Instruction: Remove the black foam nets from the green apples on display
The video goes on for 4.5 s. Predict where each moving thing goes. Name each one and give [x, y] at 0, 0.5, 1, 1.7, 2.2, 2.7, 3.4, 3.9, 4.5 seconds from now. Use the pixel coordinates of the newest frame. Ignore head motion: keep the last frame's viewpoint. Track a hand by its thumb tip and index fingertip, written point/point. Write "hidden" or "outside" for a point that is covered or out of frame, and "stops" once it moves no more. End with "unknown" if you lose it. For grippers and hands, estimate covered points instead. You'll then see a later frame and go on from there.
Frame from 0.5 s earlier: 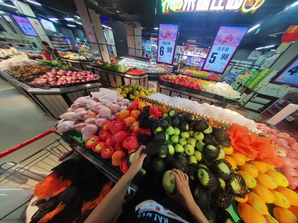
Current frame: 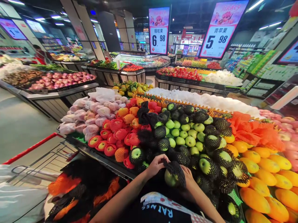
green apple: [171, 178] hidden hidden hidden hidden hidden [180, 171] [179, 169] [180, 178]
black foam net: [176, 171] [180, 182] [174, 173] [176, 175] [174, 175] [175, 177] [179, 168] [180, 167] [179, 173]
left hand: [170, 164]/[167, 164] [172, 170]/[170, 170] [168, 161]/[165, 164] [170, 164]/[168, 163] [166, 165]/[167, 165] [173, 166]/[175, 172] [170, 166]/[176, 170] [167, 162]/[176, 167] [168, 166]/[178, 171]
right hand: [179, 188]/[172, 170] [194, 165]/[182, 171] unknown

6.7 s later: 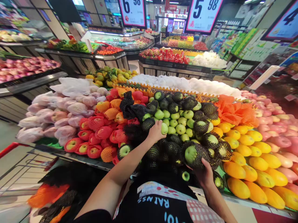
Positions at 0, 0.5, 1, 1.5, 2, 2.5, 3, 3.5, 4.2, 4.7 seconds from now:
green apple: [193, 155] [181, 144] [171, 135] [162, 127] stops
black foam net: [195, 155] [182, 144] [171, 136] [162, 128] stops
green apple: [163, 128] [159, 132] [162, 139] [160, 145] stops
black foam net: hidden hidden [133, 132] [133, 132] [135, 134] [166, 162] [169, 169] [167, 164] [165, 154] [159, 144]
left hand: [166, 135]/[162, 123] [162, 137]/[157, 126] [162, 145]/[162, 135] [161, 152]/[161, 146] [134, 138]/[136, 136] [163, 157]/[165, 156] [166, 183]/[164, 169] [158, 159]/[161, 155] [159, 147]/[158, 149] [150, 142]/[150, 142]
right hand: [201, 157]/[196, 151] [164, 132]/[162, 122] [161, 129]/[156, 123] [165, 136]/[157, 123] [177, 162]/[173, 155] [178, 162]/[174, 152] [175, 167]/[178, 167] [178, 166]/[175, 162] [177, 150]/[175, 151] [165, 136]/[165, 138]

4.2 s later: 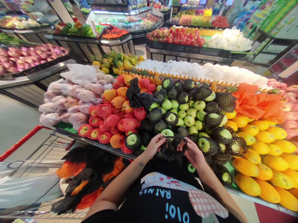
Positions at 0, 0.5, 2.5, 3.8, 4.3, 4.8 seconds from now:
green apple: [167, 134] [167, 134] [166, 140] [175, 128] stops
black foam net: [173, 146] [166, 135] [168, 142] [176, 129] [178, 125] [174, 129]
left hand: [167, 138]/[165, 141] [157, 133]/[157, 133] unknown
right hand: [186, 143]/[183, 144] [173, 128]/[172, 129] [176, 153]/[179, 146] [188, 151]/[189, 140] [189, 152]/[190, 143] [189, 151]/[189, 143]

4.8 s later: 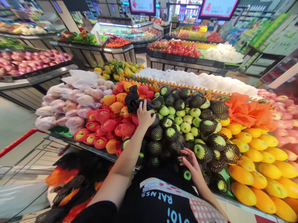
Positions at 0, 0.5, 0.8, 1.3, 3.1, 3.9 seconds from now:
black foam net: [148, 105] [158, 115] [179, 167] [174, 169] [147, 161] [151, 178]
green apple: hidden hidden hidden hidden [194, 132] [168, 161]
left hand: [155, 115]/[154, 114] [157, 119]/[153, 118] [177, 161]/[177, 155] [168, 163]/[168, 159] [145, 158]/[149, 136] [161, 171]/[168, 161]
right hand: [184, 158]/[184, 149] [183, 158]/[181, 152] [183, 159]/[176, 156] [184, 163]/[186, 162] [200, 130]/[190, 127] [171, 168]/[167, 154]

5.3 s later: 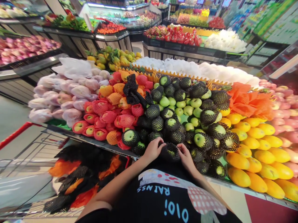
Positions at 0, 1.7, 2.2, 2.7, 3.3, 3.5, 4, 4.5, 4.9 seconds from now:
black foam net: [170, 154] [173, 152] [167, 152] [173, 154] [174, 154] [173, 154] [191, 137] [192, 109] [184, 119]
green apple: [170, 154] [172, 150] [168, 151] [174, 153] [175, 152] [174, 152] [192, 135] [193, 109] [186, 119]
right hand: [176, 147]/[176, 150] [182, 152]/[176, 146] [181, 146]/[180, 145] [183, 143]/[183, 142] [173, 167]/[176, 141] [173, 164]/[171, 140] [185, 142]/[196, 128] [192, 117]/[194, 103] [192, 124]/[182, 112]

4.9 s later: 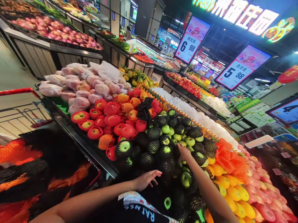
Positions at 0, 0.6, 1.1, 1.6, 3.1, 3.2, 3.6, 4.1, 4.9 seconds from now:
green apple: [177, 152] hidden hidden hidden [184, 149] stops
green apple: hidden hidden hidden hidden [169, 193] [168, 191] [160, 181] [158, 180] [157, 178]
black foam net: hidden hidden hidden hidden [147, 118] [148, 121] [147, 139] [166, 167] [167, 177]
left hand: [157, 170]/[163, 175] [157, 168]/[161, 176] [158, 165]/[161, 175] [159, 165]/[160, 176] [147, 123]/[147, 122] [146, 123]/[146, 120] [145, 142]/[142, 138] [157, 167]/[159, 162] [162, 168]/[162, 166]
right hand: [182, 160]/[177, 145] [175, 145]/[175, 138] [172, 144]/[172, 140] [171, 142]/[172, 140] [174, 191]/[165, 185] [169, 193]/[165, 183] [156, 190]/[159, 174] [151, 190]/[159, 174] [170, 180]/[168, 179]

